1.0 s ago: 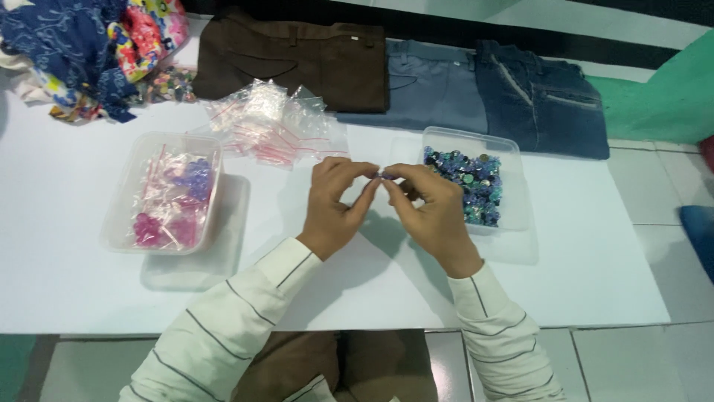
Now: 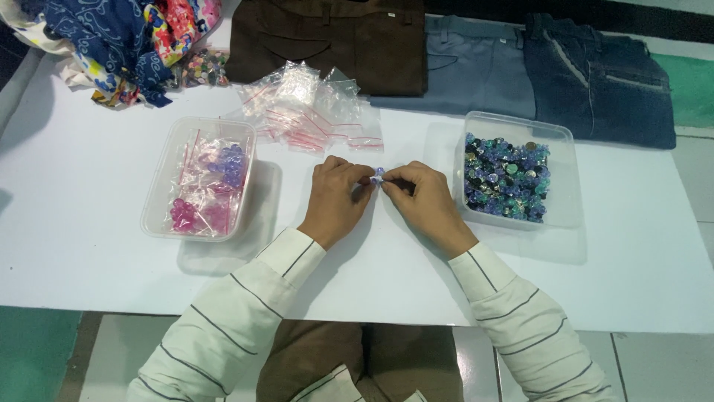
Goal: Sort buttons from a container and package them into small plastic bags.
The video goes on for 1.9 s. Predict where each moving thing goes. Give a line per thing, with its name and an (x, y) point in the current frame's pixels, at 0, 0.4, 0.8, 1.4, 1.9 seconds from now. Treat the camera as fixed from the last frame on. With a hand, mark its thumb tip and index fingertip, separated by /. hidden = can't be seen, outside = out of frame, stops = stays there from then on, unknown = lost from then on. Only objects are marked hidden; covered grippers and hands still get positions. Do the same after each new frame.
right hand: (386, 184)/(383, 177) (386, 182)/(385, 169) (393, 169)/(387, 157) (391, 175)/(380, 170) (387, 180)/(381, 169)

